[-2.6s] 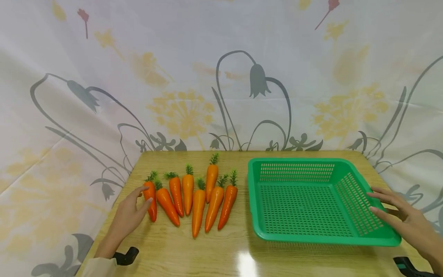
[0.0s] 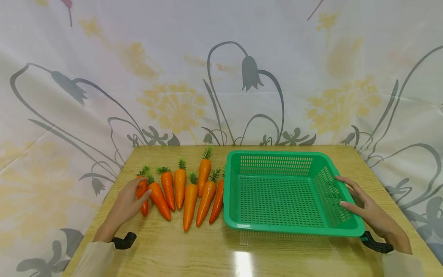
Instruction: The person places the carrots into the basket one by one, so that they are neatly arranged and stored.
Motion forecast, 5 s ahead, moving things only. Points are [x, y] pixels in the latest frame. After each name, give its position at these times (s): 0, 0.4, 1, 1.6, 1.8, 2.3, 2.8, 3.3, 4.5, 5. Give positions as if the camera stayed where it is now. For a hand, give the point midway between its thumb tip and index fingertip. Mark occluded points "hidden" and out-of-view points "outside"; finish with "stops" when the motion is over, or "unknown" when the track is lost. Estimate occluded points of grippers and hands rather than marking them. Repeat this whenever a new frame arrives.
orange carrot with green top: [143, 195] [143, 195] [143, 195] [143, 195] [143, 195] [142, 194] [140, 195] [139, 196] [142, 187] [153, 185]
left hand: [153, 184] [155, 185] [158, 188] [154, 190] [155, 191] [154, 190] [146, 181] [148, 181] [150, 170] [160, 167]

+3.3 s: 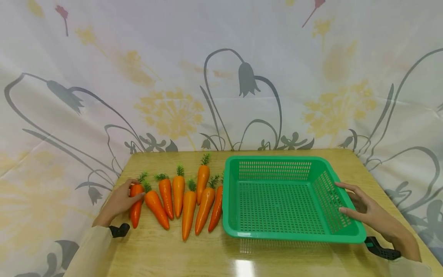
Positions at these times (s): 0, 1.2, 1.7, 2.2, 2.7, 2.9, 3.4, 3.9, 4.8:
orange carrot with green top: [136, 204] [139, 194] [150, 192] [161, 192] [169, 190] [173, 191] [188, 189] [202, 188] [230, 187]
left hand: [145, 188] [147, 177] [158, 174] [168, 174] [174, 171] [178, 171] [192, 170] [206, 169] [235, 171]

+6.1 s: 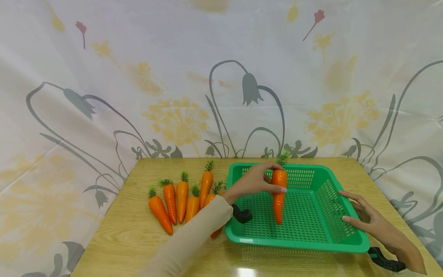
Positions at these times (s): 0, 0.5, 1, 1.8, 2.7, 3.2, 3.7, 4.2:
orange carrot with green top: [279, 195] [300, 201] [311, 209] [315, 215] stops
left hand: [285, 180] [306, 186] [317, 195] [317, 203] [305, 185] [271, 177] [237, 168] [205, 175]

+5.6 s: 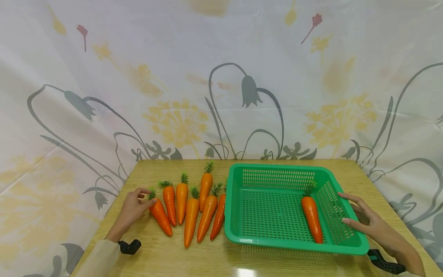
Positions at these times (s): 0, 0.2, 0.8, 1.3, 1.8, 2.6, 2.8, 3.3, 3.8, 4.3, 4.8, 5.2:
orange carrot with green top: [161, 216] [161, 216] [161, 214] [160, 216] [157, 212] [167, 202] [170, 201] [177, 200] [186, 197] [202, 192] [214, 192] [223, 193]
left hand: [157, 197] [158, 197] [163, 197] [164, 200] [160, 194] [168, 184] [171, 182] [179, 181] [189, 179] [203, 175] [216, 175] [225, 176]

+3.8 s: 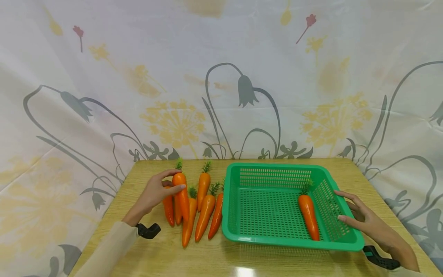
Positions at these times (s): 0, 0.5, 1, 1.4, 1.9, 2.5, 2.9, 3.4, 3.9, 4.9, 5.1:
orange carrot with green top: [182, 195] [196, 192] [208, 192] [218, 193] [230, 193] [249, 194] [262, 194] [274, 194] [285, 198] [297, 212] [299, 214]
left hand: [186, 179] [201, 175] [213, 174] [223, 176] [236, 175] [255, 175] [268, 177] [280, 178] [291, 183] [296, 197] [298, 200]

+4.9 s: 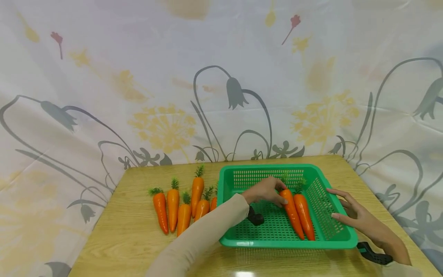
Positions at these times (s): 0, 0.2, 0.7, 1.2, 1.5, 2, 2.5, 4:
left hand: [290, 197] [292, 200] [286, 193] [266, 179] [249, 178] [217, 180] [192, 184] [167, 195]

